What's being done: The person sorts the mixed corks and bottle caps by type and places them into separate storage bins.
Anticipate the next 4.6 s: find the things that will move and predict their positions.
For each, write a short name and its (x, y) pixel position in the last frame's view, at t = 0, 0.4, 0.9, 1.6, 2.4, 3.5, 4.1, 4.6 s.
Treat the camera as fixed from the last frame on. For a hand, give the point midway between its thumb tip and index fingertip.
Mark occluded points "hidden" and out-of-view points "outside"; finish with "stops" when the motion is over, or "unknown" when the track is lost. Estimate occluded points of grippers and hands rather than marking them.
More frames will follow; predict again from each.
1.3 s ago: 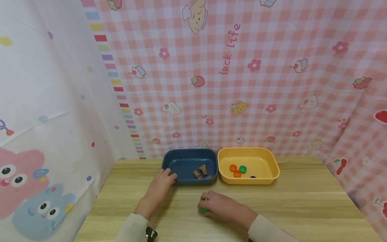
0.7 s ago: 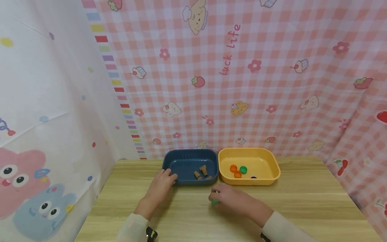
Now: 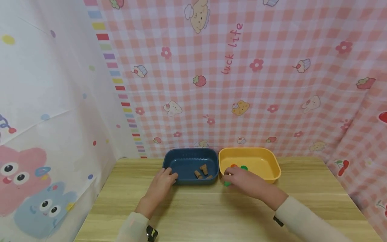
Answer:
green bottle cap: (227, 184) (235, 176) (244, 171) (247, 168) (248, 166) (246, 177) stops
left hand: (176, 177) (176, 177) (176, 177) (176, 177) (176, 177) (177, 176) (188, 174) (198, 178)
right hand: (223, 183) (230, 175) (238, 171) (241, 168) (241, 167) (243, 164) (245, 169) (239, 174)

